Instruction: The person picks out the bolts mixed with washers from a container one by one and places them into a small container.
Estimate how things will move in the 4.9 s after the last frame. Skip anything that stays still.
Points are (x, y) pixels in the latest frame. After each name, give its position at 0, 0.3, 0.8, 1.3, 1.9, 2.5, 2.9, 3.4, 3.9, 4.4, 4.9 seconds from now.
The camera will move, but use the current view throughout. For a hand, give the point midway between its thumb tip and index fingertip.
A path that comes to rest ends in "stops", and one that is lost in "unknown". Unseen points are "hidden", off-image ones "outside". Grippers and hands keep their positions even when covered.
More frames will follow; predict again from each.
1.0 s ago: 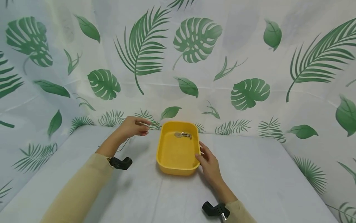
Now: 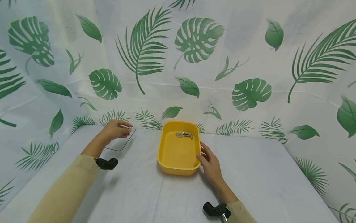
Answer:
small silver bolt: (126, 128) (124, 129) (124, 131) (125, 134) (125, 136) (125, 136) (125, 136) hidden hidden hidden (128, 139)
left hand: (138, 128) (136, 130) (135, 133) (135, 136) (135, 139) (135, 140) (135, 140) (136, 134) (146, 128) (166, 130) (178, 131)

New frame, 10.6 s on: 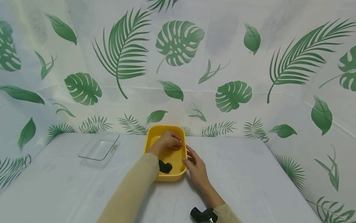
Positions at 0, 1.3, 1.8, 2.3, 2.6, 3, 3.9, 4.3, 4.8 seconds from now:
small silver bolt: (180, 141) (178, 140) (173, 140) (164, 139) (157, 139) (151, 138) (129, 135) (121, 135) (113, 134)
left hand: (187, 142) (185, 140) (180, 141) (172, 140) (166, 140) (160, 140) (140, 136) (132, 136) (123, 135)

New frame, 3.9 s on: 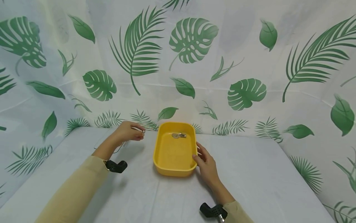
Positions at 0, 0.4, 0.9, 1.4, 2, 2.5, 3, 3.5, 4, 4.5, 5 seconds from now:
small silver bolt: (141, 131) (133, 130) (126, 130) (121, 131) (121, 134) (121, 137) (122, 138) (122, 138) (122, 139) hidden hidden
left hand: (151, 132) (144, 132) (135, 130) (131, 131) (130, 136) (130, 139) (131, 139) (131, 141) (131, 141) (130, 137) (135, 131)

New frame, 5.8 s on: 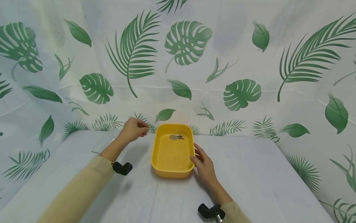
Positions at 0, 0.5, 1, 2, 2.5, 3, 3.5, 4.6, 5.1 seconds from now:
small silver bolt: (180, 136) (180, 136) (180, 136) (180, 136) (180, 136) (183, 137) (185, 140) (185, 144) (187, 143)
left hand: (155, 128) (168, 131) (178, 132) (185, 134) (185, 134) (187, 136) (189, 138) (190, 144) (193, 145)

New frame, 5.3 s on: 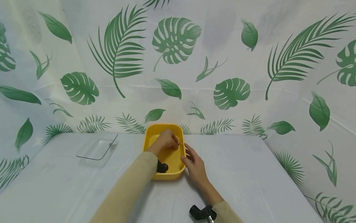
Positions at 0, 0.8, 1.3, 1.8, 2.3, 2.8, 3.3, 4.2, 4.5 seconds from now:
small silver bolt: (178, 143) (179, 141) (179, 140) (177, 137) (171, 135) (157, 134) (141, 132) (115, 134) (110, 134)
left hand: (184, 145) (186, 143) (186, 141) (184, 138) (178, 137) (164, 136) (148, 135) (127, 135) (121, 134)

